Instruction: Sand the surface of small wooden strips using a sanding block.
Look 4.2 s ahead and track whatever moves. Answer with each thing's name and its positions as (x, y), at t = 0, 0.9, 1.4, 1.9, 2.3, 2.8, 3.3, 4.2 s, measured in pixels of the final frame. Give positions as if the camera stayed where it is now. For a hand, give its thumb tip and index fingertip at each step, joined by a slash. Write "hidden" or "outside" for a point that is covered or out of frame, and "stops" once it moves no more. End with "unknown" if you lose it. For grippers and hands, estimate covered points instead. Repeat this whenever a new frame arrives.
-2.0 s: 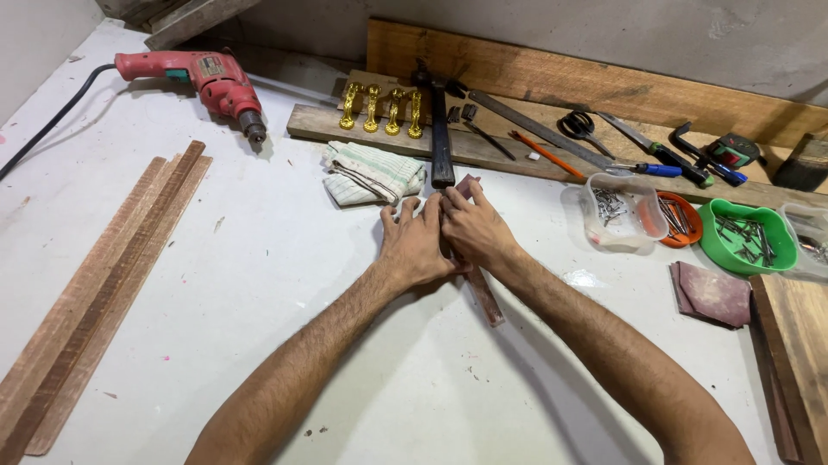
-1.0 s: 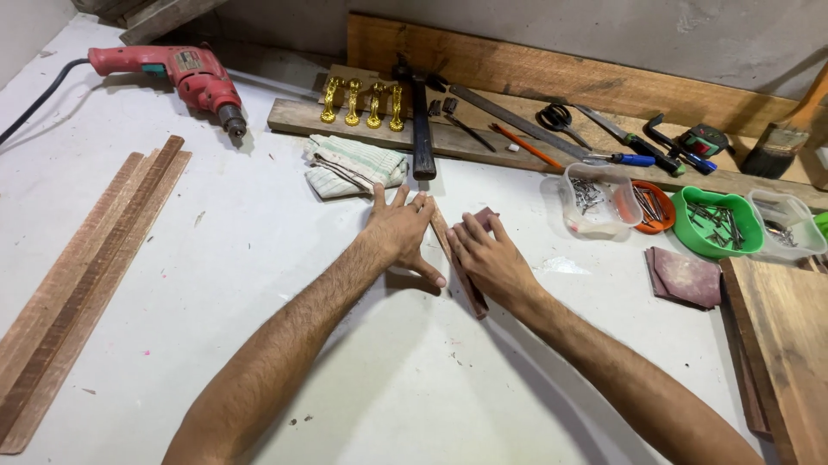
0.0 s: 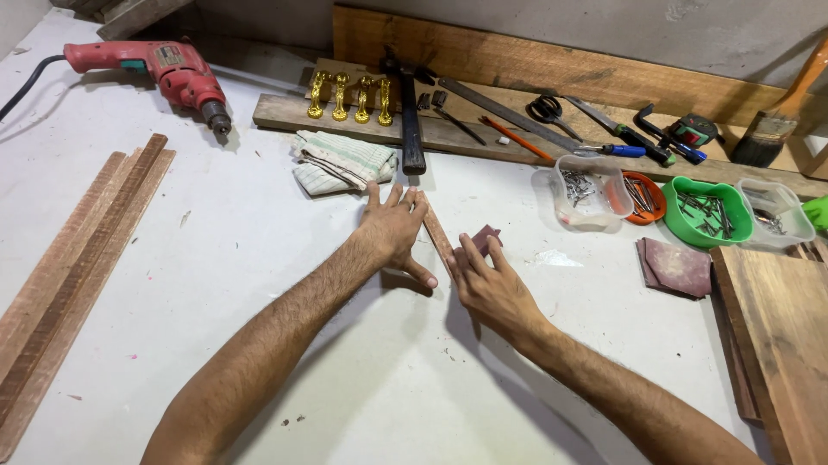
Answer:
short wooden strip: (445, 249) (445, 257) (442, 251) (439, 250) (442, 249) (439, 249) (442, 248) (432, 234)
maroon sandpaper sanding block: (479, 245) (475, 247) (476, 247) (468, 229) (494, 264) (470, 221) (492, 266) (475, 230)
left hand: (430, 294)/(418, 203) (430, 240)/(425, 226) (417, 237)/(428, 221) (422, 237)/(426, 224) (433, 250)/(425, 226) (435, 254)/(422, 227) (428, 247)/(419, 224) (404, 226)/(398, 215)
right hand: (474, 283)/(451, 256) (462, 289)/(447, 252) (470, 295)/(449, 253) (452, 265)/(440, 233) (490, 304)/(465, 272) (465, 259)/(445, 233) (486, 310)/(465, 279) (473, 294)/(447, 241)

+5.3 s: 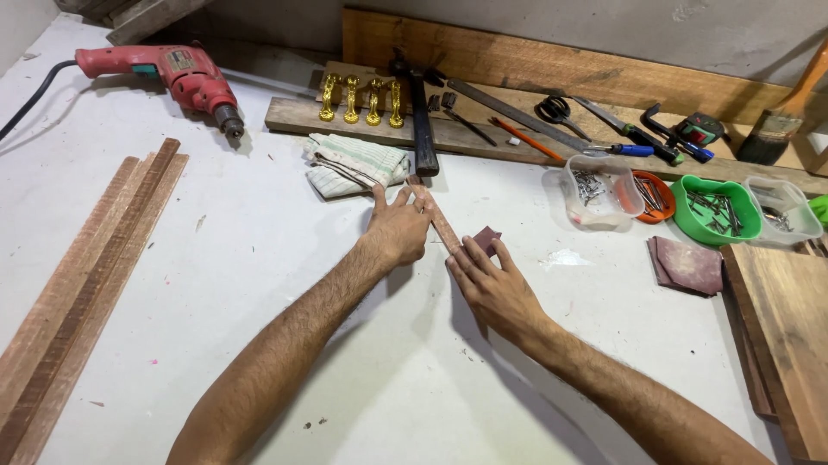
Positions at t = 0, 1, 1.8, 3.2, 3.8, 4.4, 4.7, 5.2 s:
maroon sandpaper sanding block: (480, 244) (476, 233) (486, 225) (468, 206) (467, 199) (471, 209) (478, 222) (478, 227)
right hand: (473, 291)/(451, 259) (460, 264)/(449, 240) (476, 280)/(458, 236) (455, 238)/(443, 210) (448, 234)/(439, 205) (457, 244)/(445, 217) (464, 280)/(452, 235) (462, 273)/(450, 241)

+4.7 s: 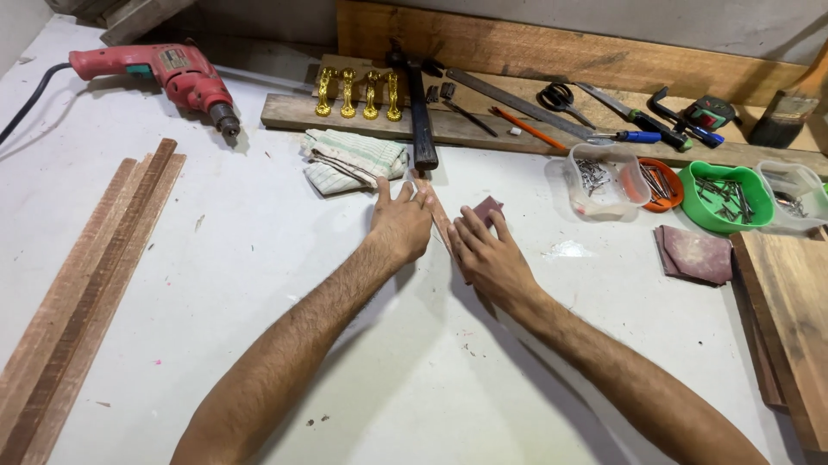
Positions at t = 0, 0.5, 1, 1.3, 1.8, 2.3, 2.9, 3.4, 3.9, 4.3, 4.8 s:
short wooden strip: (446, 232) (444, 232) (444, 230) (440, 221) (457, 223) (472, 233) (522, 274) stops
maroon sandpaper sanding block: (480, 214) (480, 219) (515, 231) (548, 228) (550, 232) (545, 225) (559, 237) (543, 204) (542, 206) (550, 230) (554, 228)
left hand: (411, 225)/(426, 197) (414, 228)/(425, 198) (432, 227)/(435, 221) (441, 219)/(434, 211) (450, 218)/(448, 218) (471, 235)/(470, 223) (519, 281)/(513, 237) (513, 281)/(499, 243) (510, 280)/(495, 240) (511, 282)/(491, 258) (514, 284)/(493, 256)
right hand: (467, 273)/(453, 227) (465, 266)/(452, 234) (520, 246)/(495, 227) (558, 243)/(531, 226) (551, 251)/(539, 227) (555, 240)/(534, 220) (549, 259)/(529, 233) (521, 237)/(517, 206) (514, 239)/(513, 208) (526, 269)/(520, 231) (537, 256)/(525, 229)

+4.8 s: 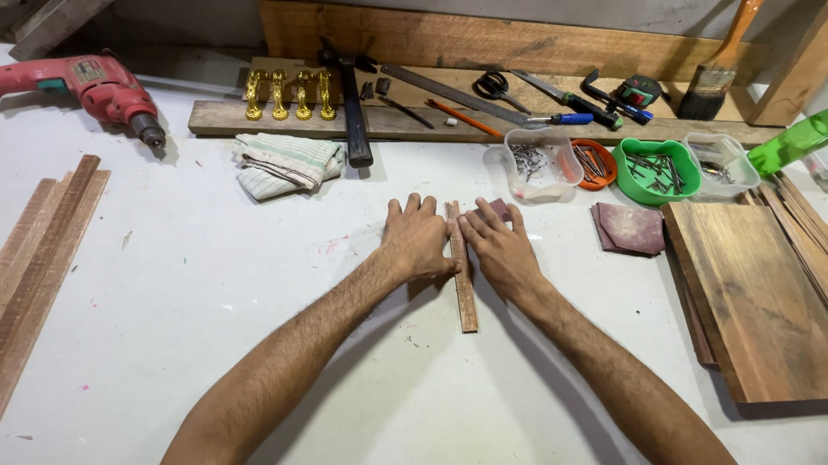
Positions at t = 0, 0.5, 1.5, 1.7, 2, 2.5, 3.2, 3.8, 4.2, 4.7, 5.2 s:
maroon sandpaper sanding block: (492, 214) (505, 223) (476, 230) (477, 234) (468, 235) (490, 226) (453, 208) (453, 206) (456, 208) (461, 222) (456, 209)
left hand: (454, 273)/(433, 247) (485, 230)/(479, 208) (467, 233)/(461, 221) (468, 235)/(462, 227) (463, 239)/(453, 231) (460, 245)/(441, 221) (460, 264)/(427, 213) stops
right hand: (479, 243)/(465, 218) (518, 210)/(509, 192) (491, 222)/(488, 215) (473, 221)/(470, 214) (466, 218)/(462, 225) (488, 204)/(480, 206) (443, 195)/(457, 194) (444, 195)/(458, 196) (447, 200)/(462, 204) (451, 220)/(465, 221) (447, 202)/(459, 204)

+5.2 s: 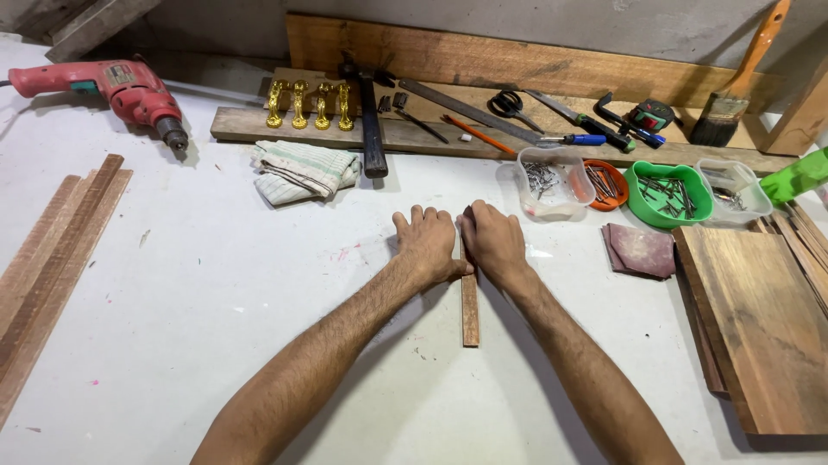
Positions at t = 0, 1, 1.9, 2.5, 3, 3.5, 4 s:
short wooden strip: (468, 279) (468, 280) (465, 241) (445, 247) (487, 255) (479, 254) (463, 249)
maroon sandpaper sanding block: (468, 223) (474, 225) (548, 252) (551, 268) (537, 270) (532, 241) (494, 255)
left hand: (470, 276)/(438, 232) (471, 277)/(440, 239) (464, 256)/(447, 244) (439, 242)/(429, 243) (489, 263)/(482, 254) (485, 263)/(476, 244) (469, 258)/(463, 239)
right hand: (460, 216)/(472, 219) (464, 217)/(478, 220) (529, 228)/(544, 231) (530, 239)/(541, 246) (518, 231)/(518, 239) (515, 212)/(524, 227) (475, 239)/(484, 243)

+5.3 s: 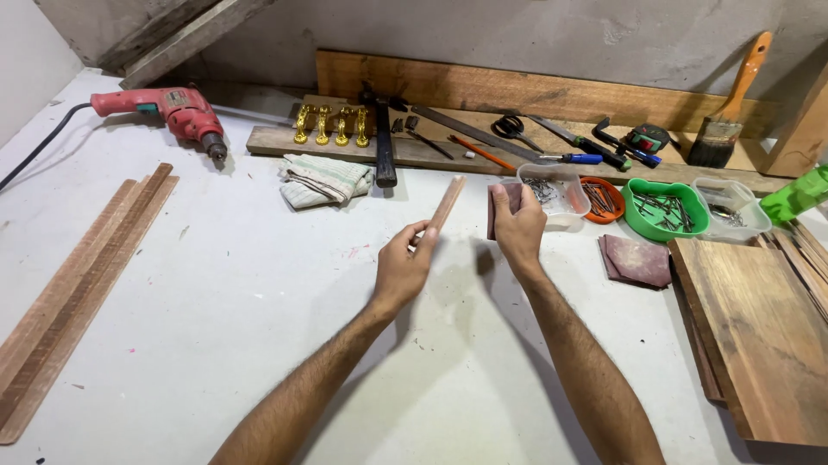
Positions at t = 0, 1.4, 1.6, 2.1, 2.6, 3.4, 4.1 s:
short wooden strip: (435, 226) (440, 245) (426, 231) (402, 206) (343, 218) (45, 252) (39, 258)
maroon sandpaper sanding block: (502, 209) (465, 222) (447, 249) (464, 266) (471, 264) (471, 264) hidden
left hand: (434, 234)/(432, 227) (436, 239)/(441, 241) (420, 228)/(426, 228) (400, 207)/(401, 207) (353, 233)/(341, 214) (47, 276)/(29, 259) (23, 275)/(22, 266)
right hand: (496, 185)/(499, 194) (452, 201)/(460, 210) (430, 237)/(440, 244) (447, 246)/(457, 251) (378, 213)/(358, 180) (82, 229)/(50, 228) (61, 238)/(44, 231)

